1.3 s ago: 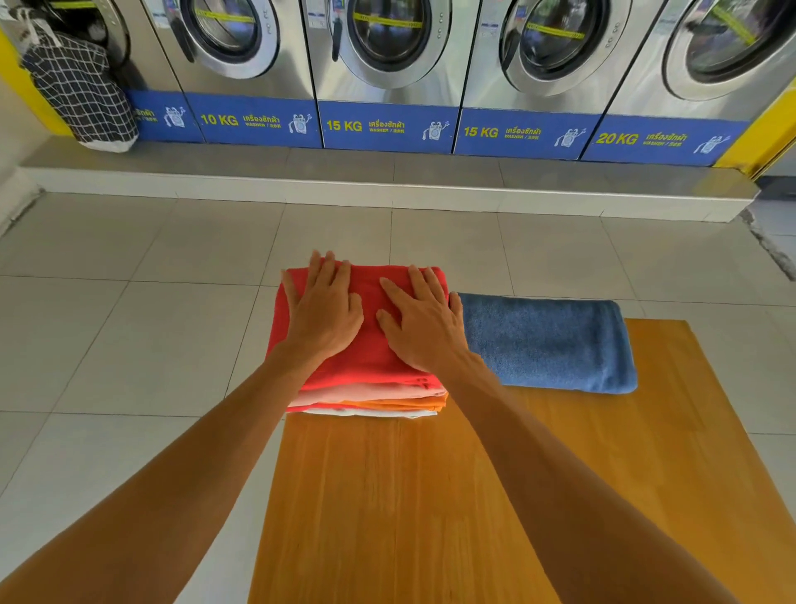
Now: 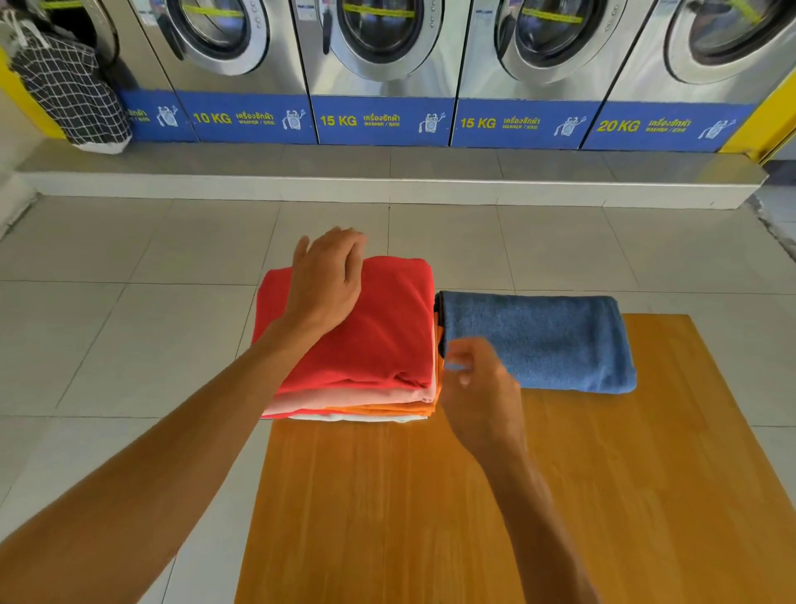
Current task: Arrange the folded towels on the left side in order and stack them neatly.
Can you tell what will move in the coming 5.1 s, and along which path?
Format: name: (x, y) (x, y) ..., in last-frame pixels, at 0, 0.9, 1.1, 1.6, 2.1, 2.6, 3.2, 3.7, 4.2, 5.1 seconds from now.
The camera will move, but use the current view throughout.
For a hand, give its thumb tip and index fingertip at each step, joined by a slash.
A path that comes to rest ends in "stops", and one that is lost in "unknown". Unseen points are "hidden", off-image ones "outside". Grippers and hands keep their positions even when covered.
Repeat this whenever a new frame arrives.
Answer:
left hand: (356, 244)/(364, 251) (280, 278)/(281, 276) (279, 258)/(277, 261) (274, 257)/(283, 255) (317, 273)/(328, 252) (365, 316)/(368, 276) (372, 358)/(351, 271) (315, 319)/(324, 283) (310, 321)/(315, 279) (325, 306)/(331, 273)
right hand: (449, 368)/(445, 351) (371, 306)/(383, 272) (372, 303)/(389, 278) (292, 310)/(322, 274) (416, 321)/(453, 329) (426, 381)/(428, 355) (363, 273)/(367, 247) (335, 289)/(348, 261) (352, 260)/(369, 248) (367, 281)/(378, 256)

